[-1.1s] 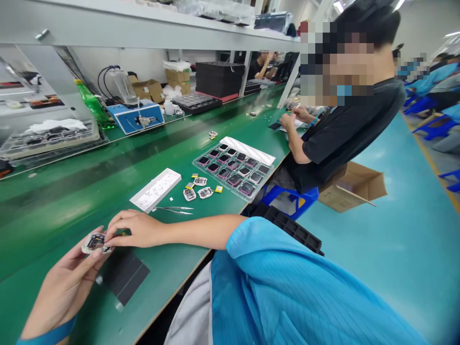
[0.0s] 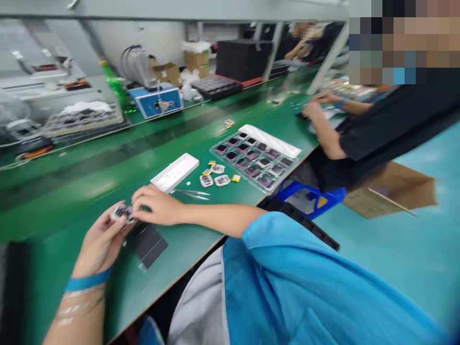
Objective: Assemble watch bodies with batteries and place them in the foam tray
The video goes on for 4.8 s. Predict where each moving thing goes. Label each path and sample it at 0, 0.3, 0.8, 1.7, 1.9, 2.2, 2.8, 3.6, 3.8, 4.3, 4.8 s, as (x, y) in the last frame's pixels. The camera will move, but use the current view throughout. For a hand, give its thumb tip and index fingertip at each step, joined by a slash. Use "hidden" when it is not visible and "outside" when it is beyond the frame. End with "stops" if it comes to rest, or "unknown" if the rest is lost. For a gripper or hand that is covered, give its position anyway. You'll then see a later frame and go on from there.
white watch body with attached yellow-edged battery: (123, 213) (122, 216) (125, 222) (124, 219) (113, 222) (111, 224) (139, 222) (128, 223) (132, 221) (127, 225) (126, 225)
left hand: (132, 213)/(125, 202) (122, 218)/(124, 202) (119, 232)/(126, 204) (120, 228)/(119, 208) (107, 229)/(110, 207) (110, 220)/(112, 205) (142, 223)/(141, 212) (128, 218)/(125, 219) stops
right hand: (132, 213)/(138, 215) (164, 172)/(165, 173) (141, 203)/(142, 202) (133, 219)/(137, 213) (126, 239)/(132, 225) (126, 220)/(133, 211) (138, 212)/(129, 209) (140, 229)/(149, 224) (139, 230)/(153, 219) (144, 220)/(146, 221) (145, 221)/(147, 223)

